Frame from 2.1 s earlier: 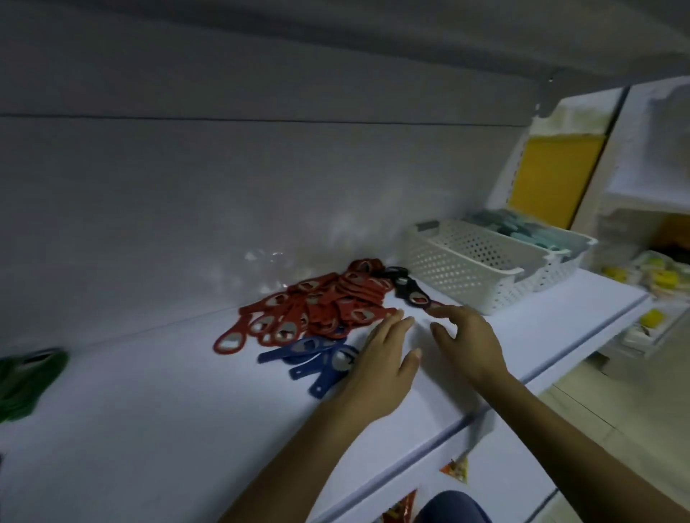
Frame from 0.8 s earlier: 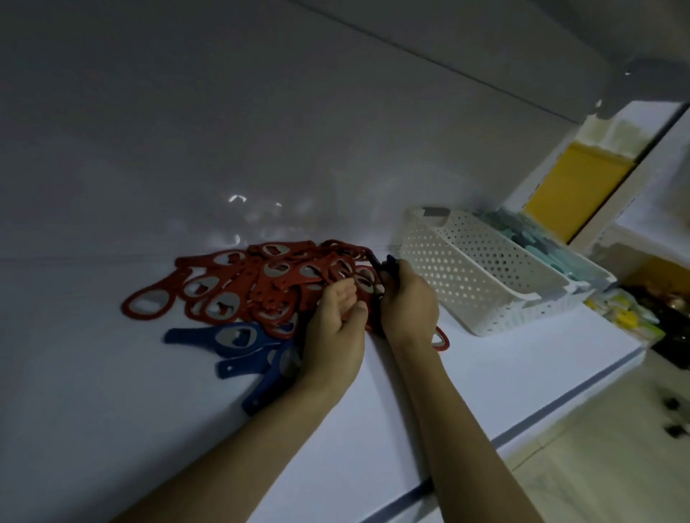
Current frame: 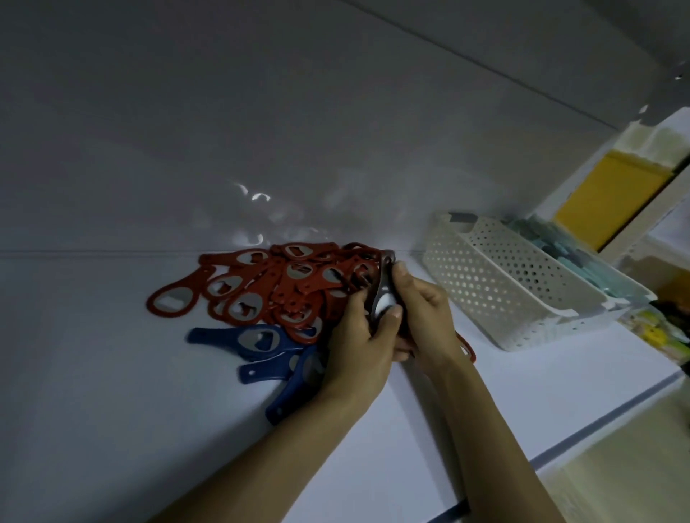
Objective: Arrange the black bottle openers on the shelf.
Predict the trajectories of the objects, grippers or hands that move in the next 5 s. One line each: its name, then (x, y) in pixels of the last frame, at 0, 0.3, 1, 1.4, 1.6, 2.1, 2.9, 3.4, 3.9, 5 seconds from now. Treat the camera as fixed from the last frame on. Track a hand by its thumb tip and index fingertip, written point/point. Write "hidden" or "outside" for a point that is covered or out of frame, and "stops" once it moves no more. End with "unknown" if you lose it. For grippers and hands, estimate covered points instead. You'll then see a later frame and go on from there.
bunch of black bottle openers: (384, 299) (378, 303) (355, 296) (364, 299) (367, 301) (374, 299) (370, 297) (378, 300) stops
left hand: (396, 307)/(394, 289) (384, 314)/(391, 310) (386, 286)/(370, 282) (378, 302)/(381, 293) (381, 310)/(385, 293) (390, 312)/(389, 294) (382, 296)/(382, 287) (386, 303)/(390, 298) (383, 301)/(382, 292) (384, 302)/(390, 297)
right hand: (401, 261)/(371, 289) (457, 270)/(438, 286) (378, 293)/(373, 317) (415, 308)/(410, 313) (429, 309)/(423, 324) (432, 323)/(440, 335) (408, 315)/(383, 311) (417, 332)/(418, 305) (421, 328)/(421, 320) (453, 317)/(452, 296)

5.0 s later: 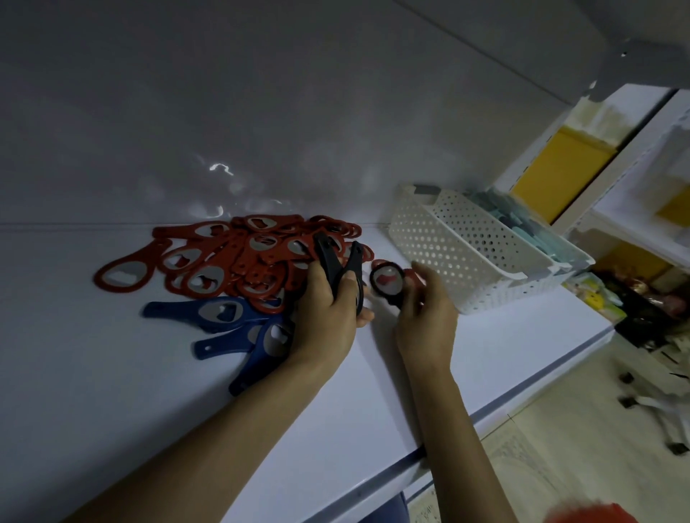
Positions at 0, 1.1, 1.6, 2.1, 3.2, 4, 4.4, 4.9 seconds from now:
bunch of black bottle openers: (341, 270) (328, 266) (134, 268) (68, 253) (66, 256) outside outside outside
pile of red bottle openers: (248, 258) (248, 258) (287, 254) (310, 261) (274, 266) (281, 259) stops
left hand: (349, 270)/(354, 265) (323, 285)/(327, 270) (150, 284)/(146, 267) (107, 268)/(111, 270) (92, 266)/(79, 235) outside outside unknown
right hand: (415, 283)/(414, 263) (311, 236)/(284, 238) (312, 252)/(315, 233) (194, 249)/(224, 221) (315, 253)/(296, 249) outside outside outside

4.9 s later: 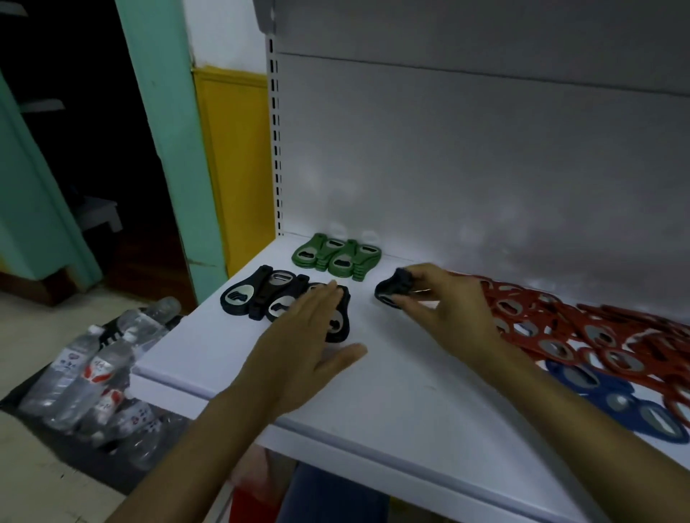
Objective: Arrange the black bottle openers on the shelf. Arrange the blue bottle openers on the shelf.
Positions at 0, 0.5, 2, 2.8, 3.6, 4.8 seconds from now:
bunch of black bottle openers: (396, 289) (358, 321) stops
bunch of blue bottle openers: (615, 401) (615, 401) (596, 374) (516, 314) (524, 319) (535, 319)
left hand: (364, 345)/(340, 286) (354, 351)/(345, 317) (548, 330)/(547, 317) (525, 313)/(538, 323) (534, 321)/(546, 331) (545, 328)/(558, 326)
right hand: (394, 294)/(396, 272) (371, 343)/(358, 321) (627, 360)/(605, 366) (568, 400)/(556, 387) (530, 413)/(538, 388) (570, 386)/(574, 369)

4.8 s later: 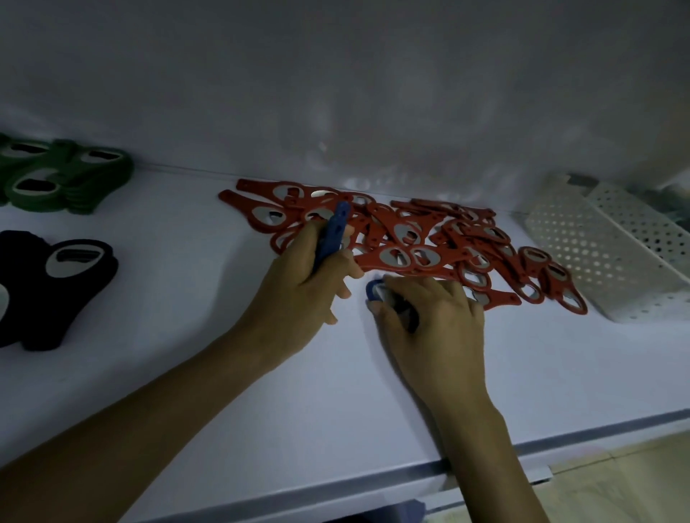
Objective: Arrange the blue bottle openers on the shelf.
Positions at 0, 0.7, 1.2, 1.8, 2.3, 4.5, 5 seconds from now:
bunch of blue bottle openers: (331, 235) (346, 267) (337, 252) (331, 234) (376, 275) (264, 227) (190, 160)
left hand: (344, 244)/(355, 241) (380, 238)/(381, 245) (344, 242)/(350, 217) (357, 238)/(355, 224) (397, 300)/(379, 253) unknown
right hand: (375, 302)/(380, 280) (350, 322)/(344, 309) (386, 295)/(383, 308) (410, 283)/(395, 266) (429, 279)/(412, 266) (234, 186)/(224, 196) (189, 162)/(200, 176)

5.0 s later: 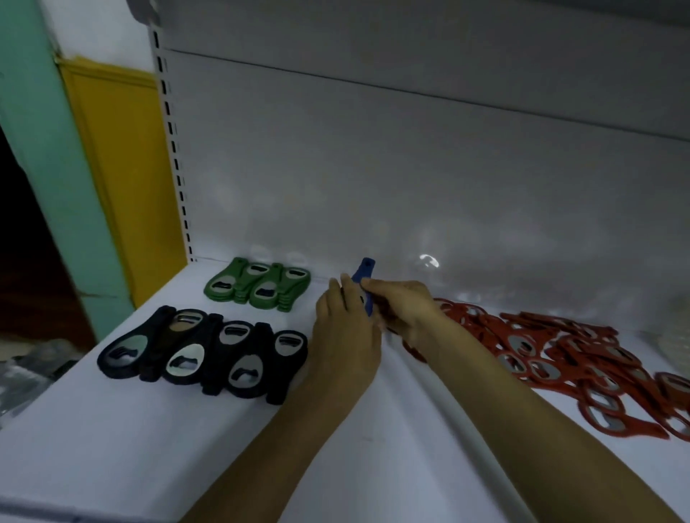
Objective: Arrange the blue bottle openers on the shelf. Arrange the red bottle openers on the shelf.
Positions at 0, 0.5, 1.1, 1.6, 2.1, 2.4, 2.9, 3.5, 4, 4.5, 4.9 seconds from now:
bunch of blue bottle openers: (363, 284) (350, 285) (357, 285) (345, 302) stops
bunch of red bottle openers: hidden hidden hidden (453, 333) (420, 313) (417, 290) (413, 301) (419, 303) (418, 302) (404, 304) (426, 301)
right hand: (360, 284)/(361, 292) (366, 294)/(368, 304) (386, 310)/(378, 298) (494, 330)/(487, 324) (470, 314)/(472, 319) (503, 297)/(495, 297) (440, 330)/(431, 318) (503, 308)/(493, 312) (439, 331)/(434, 315) (450, 334)/(448, 346) (453, 328)/(436, 321)

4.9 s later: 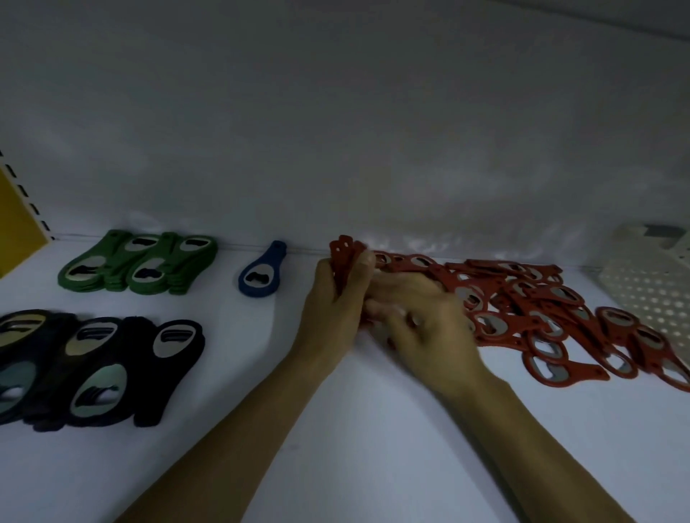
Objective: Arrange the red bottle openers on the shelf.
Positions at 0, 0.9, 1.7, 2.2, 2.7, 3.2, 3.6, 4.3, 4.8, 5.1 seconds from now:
bunch of red bottle openers: (347, 264) (334, 263) (347, 268) (388, 281) (407, 301) (326, 317) outside outside outside outside
left hand: (369, 255)/(366, 255) (361, 270)/(347, 248) (355, 259)/(361, 250) (410, 303)/(399, 256) (411, 331)/(412, 315) (357, 327)/(330, 271) outside outside outside outside
right hand: (380, 294)/(361, 287) (383, 340)/(397, 317) (452, 253)/(428, 264) (418, 261)/(432, 244) (378, 284)/(367, 266) (323, 244)/(301, 253) outside outside outside outside

